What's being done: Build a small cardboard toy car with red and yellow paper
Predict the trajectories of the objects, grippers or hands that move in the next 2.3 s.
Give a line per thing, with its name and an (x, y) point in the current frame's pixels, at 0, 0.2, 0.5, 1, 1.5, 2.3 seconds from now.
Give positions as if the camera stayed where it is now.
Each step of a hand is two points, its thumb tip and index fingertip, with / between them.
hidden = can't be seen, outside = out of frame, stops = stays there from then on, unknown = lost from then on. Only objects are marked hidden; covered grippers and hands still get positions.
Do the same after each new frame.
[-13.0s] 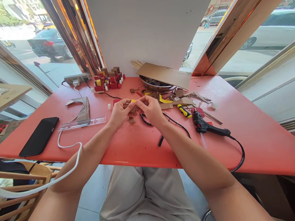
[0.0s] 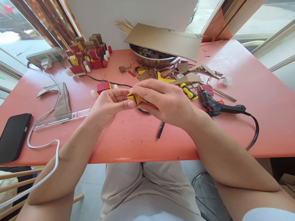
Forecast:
yellow-faced cardboard strip: (137, 99) (138, 99) (137, 98) (135, 92) (138, 94) (139, 94)
left hand: (142, 107)/(136, 95) (143, 108)/(137, 96) (147, 107)/(138, 94) (148, 105)/(138, 85) (145, 97)/(142, 92) (138, 90)/(138, 93)
right hand: (136, 102)/(123, 95) (136, 103)/(124, 96) (137, 101)/(124, 95) (139, 100)/(124, 90) (137, 100)/(124, 87) (136, 100)/(126, 88)

